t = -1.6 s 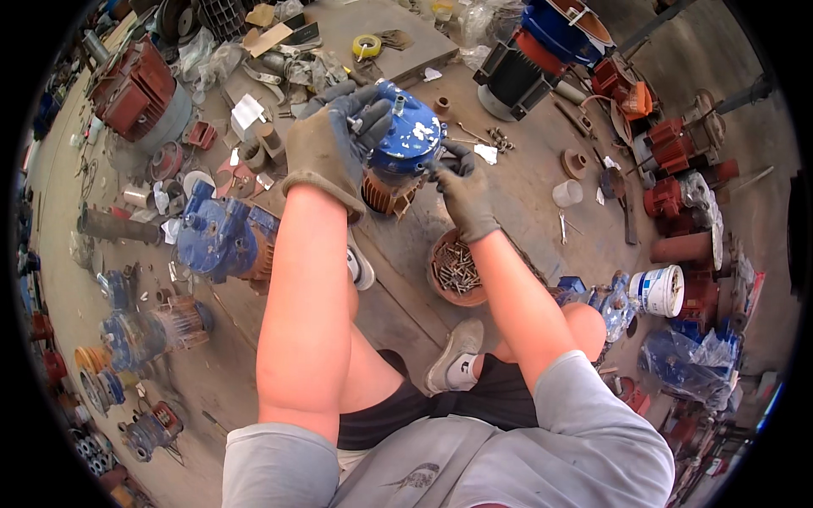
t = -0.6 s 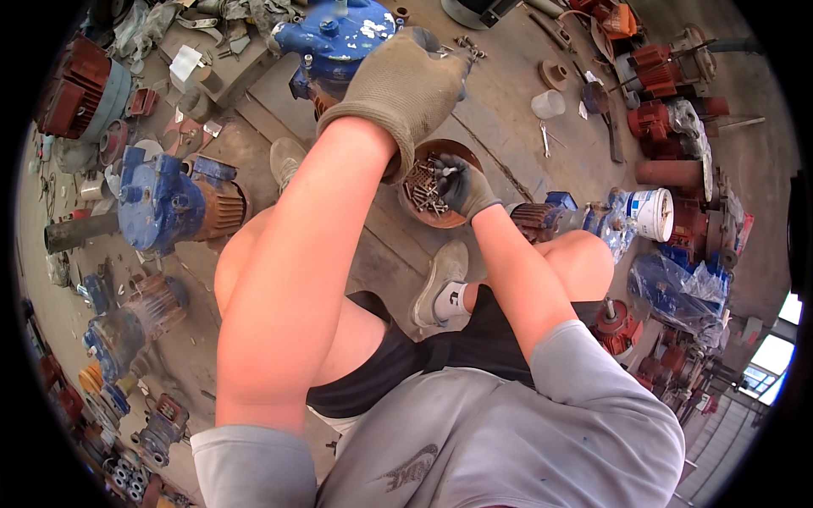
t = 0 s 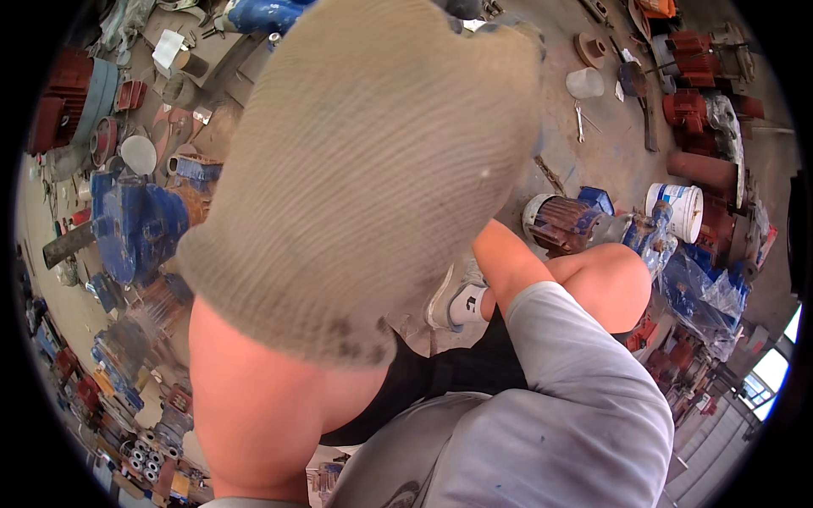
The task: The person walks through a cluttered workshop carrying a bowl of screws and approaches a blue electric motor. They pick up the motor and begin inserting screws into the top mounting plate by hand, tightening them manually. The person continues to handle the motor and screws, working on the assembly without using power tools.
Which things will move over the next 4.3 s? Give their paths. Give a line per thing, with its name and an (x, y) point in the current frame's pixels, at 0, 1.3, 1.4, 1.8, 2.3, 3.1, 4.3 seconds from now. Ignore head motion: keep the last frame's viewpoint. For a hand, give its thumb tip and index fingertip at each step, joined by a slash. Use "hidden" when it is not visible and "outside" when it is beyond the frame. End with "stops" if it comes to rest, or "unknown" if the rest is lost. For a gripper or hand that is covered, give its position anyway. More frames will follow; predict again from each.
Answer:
handful of steel screws: hidden hidden hidden hidden (534, 41) (514, 47) (539, 33)
left hand: (527, 51)/(492, 44) (542, 94)/(502, 54) (536, 103)/(498, 52) (493, 23)/(459, 34) outside outside outside
right hand: (445, 199)/(447, 170) (447, 191)/(446, 184) (444, 191)/(446, 180) (481, 115)/(479, 112) (566, 75)/(554, 10) outside outside

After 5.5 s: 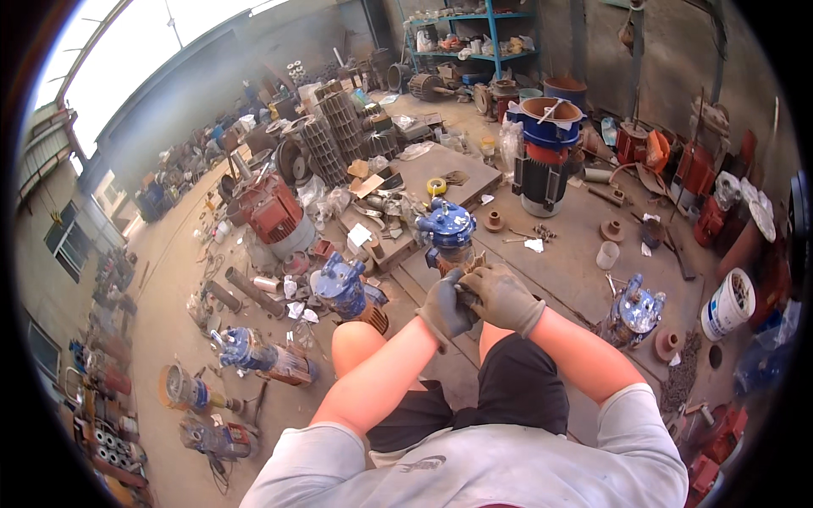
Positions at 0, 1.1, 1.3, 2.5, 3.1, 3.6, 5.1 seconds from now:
handful of steel screws: (462, 292) (330, 254) (297, 273) (305, 292) hidden hidden (308, 276)
left hand: (458, 271)/(478, 271) (323, 248)/(330, 240) (291, 261)/(298, 257) (307, 292)/(309, 294) (312, 285)/(312, 289) (307, 283)/(314, 292) (293, 255)/(301, 261)
right hand: (465, 302)/(463, 286) (333, 243)/(329, 241) (352, 267)/(354, 272) (359, 281)/(353, 278) (361, 283)/(353, 281) (358, 278)/(353, 274) (310, 244)/(311, 242)

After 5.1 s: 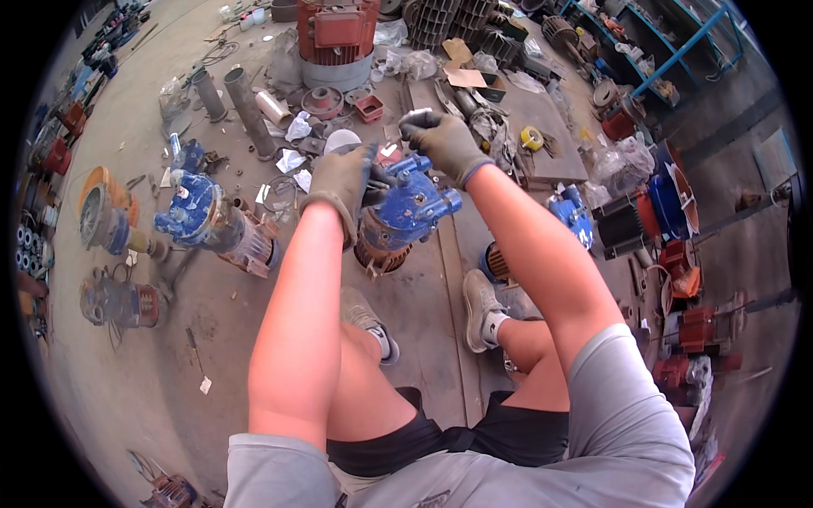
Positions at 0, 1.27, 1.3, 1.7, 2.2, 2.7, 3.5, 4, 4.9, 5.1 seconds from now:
round reddish-brown bowl of screws: hidden hidden hidden hidden (550, 351) (550, 351) (550, 351) (550, 351) (530, 359) (527, 366)
handful of steel screws: (375, 188) hidden hidden hidden (519, 281) hidden hidden hidden hidden hidden
left hand: (372, 138)/(376, 153) (372, 228)/(362, 213) (373, 228)/(363, 213) (374, 234)/(355, 227) (528, 262)/(532, 253) (534, 266)/(523, 268) (448, 413)/(440, 407) (415, 427)/(402, 428) (521, 367)/(510, 367) (514, 383)/(504, 382)
right hand: (402, 133)/(402, 127) (486, 211)/(484, 180) (505, 225)/(504, 196) (599, 274)/(595, 264) (559, 307)/(579, 275) (616, 355)/(621, 337) (456, 462)/(453, 461) (431, 463)/(424, 462) (320, 489)/(319, 488) (293, 480)/(291, 479)

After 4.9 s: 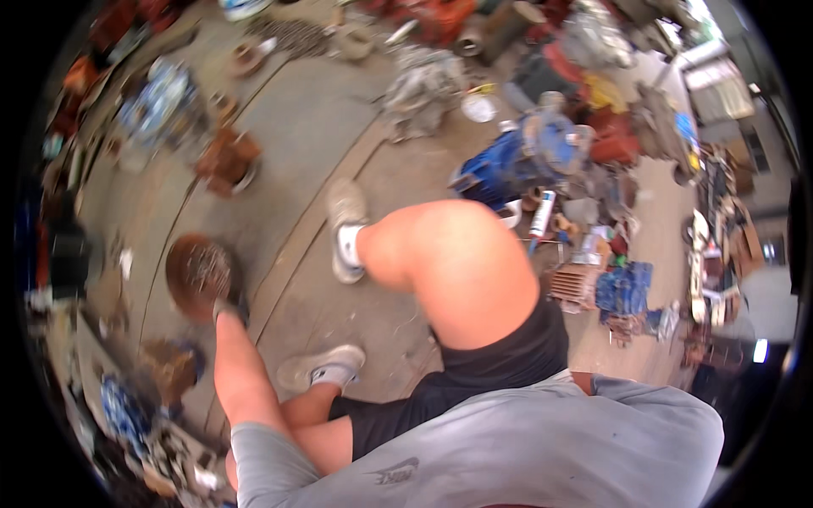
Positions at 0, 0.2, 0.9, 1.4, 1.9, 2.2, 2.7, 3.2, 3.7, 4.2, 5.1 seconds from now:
round reddish-brown bowl of screws: (203, 277) (210, 275) (295, 204) (352, 212) (414, 226) (407, 223) (420, 223) stops
handful of steel screws: hidden hidden hidden (675, 194) (577, 189) (589, 192) (610, 197) (592, 205) hidden hidden (543, 189)
handful of steel screws: hidden hidden hidden hidden hidden hidden hidden hidden hidden (422, 218) (442, 204)
left hand: (223, 243)/(234, 249) (241, 233)/(250, 241) (305, 213)/(308, 216) (332, 246)/(334, 242) (399, 260)/(405, 267) (397, 251)/(387, 254) (435, 236)/(422, 213) (425, 239)/(429, 229) (413, 243)/(417, 237) (430, 219)/(443, 215) (453, 194)/(447, 191)
right hand: (502, 312)/(503, 303) (512, 337)/(513, 330) (522, 337)/(524, 323) (675, 215)/(670, 196) (580, 193)/(576, 177) (569, 182)/(565, 170) (598, 199)/(591, 180) (581, 211)/(572, 188) (582, 216)/(571, 192) (556, 209)/(543, 195) (553, 179)/(542, 173)

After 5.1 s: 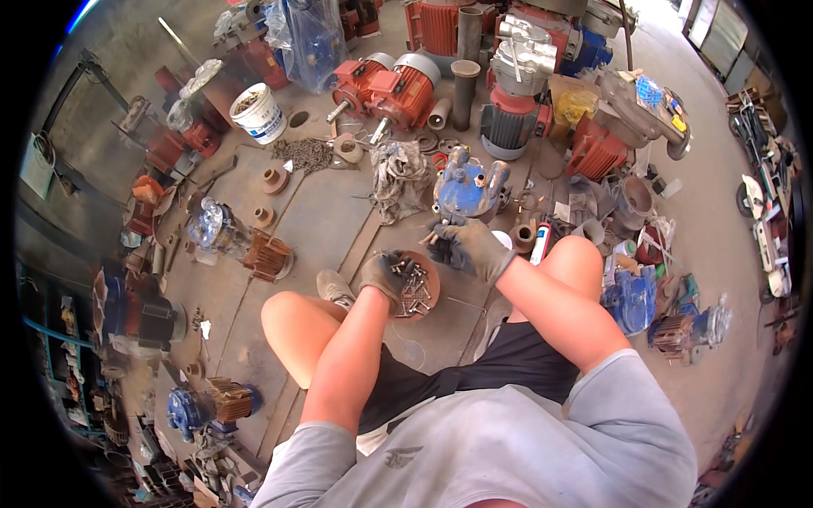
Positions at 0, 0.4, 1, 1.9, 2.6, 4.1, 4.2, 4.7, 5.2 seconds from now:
handful of steel screws: (434, 236) (457, 200) (485, 153) hidden hidden hidden hidden hidden hidden
handful of steel screws: (399, 267) (393, 273) (409, 197) (412, 193) (416, 179) (424, 194) (426, 187) hidden hidden
left hand: (402, 257)/(404, 255) (389, 258)/(394, 254) (405, 168)/(422, 170) (409, 173)/(420, 172) (423, 169)/(426, 160) (418, 173)/(423, 173) (418, 165)/(421, 166) (396, 154)/(404, 154) (409, 155)/(412, 168)
right hand: (440, 225)/(432, 224) (496, 155)/(481, 157) (489, 154)/(484, 150) (478, 151)/(480, 147) (514, 185)/(516, 178) (469, 148)/(461, 157) (465, 143)/(458, 150) (439, 160)/(442, 157) (408, 146)/(409, 150)

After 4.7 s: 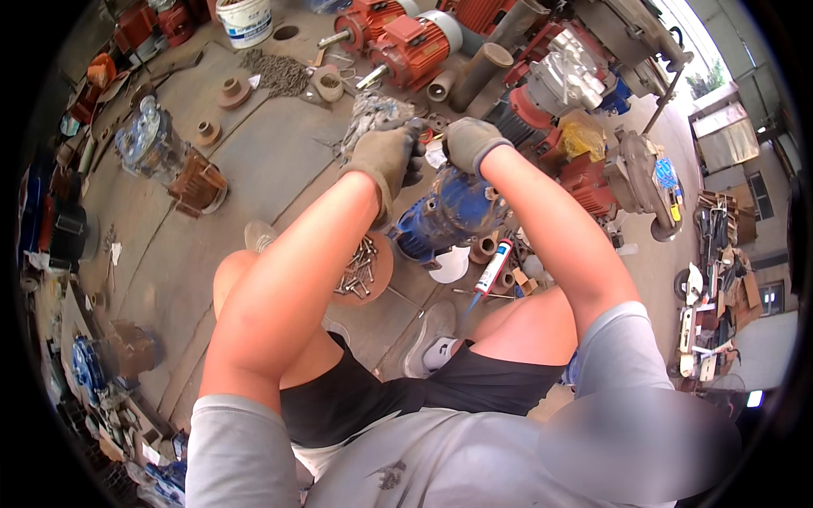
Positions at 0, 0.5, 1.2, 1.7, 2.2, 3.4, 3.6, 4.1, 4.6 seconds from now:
left hand: (418, 128)/(426, 130) (438, 137)/(434, 154) (425, 147)/(426, 162) (419, 147)/(420, 152) (420, 139)/(417, 148) (147, 257)/(153, 248) (168, 245)/(166, 236) (161, 195)/(151, 184) (160, 171)/(151, 164)
right hand: (452, 149)/(454, 146) (439, 124)/(432, 128) (454, 186)/(455, 176) (448, 204)/(445, 191) (433, 243)/(437, 205) (364, 312)/(363, 301) (385, 326)/(387, 318) (358, 322)/(369, 320) (341, 300)/(352, 302)

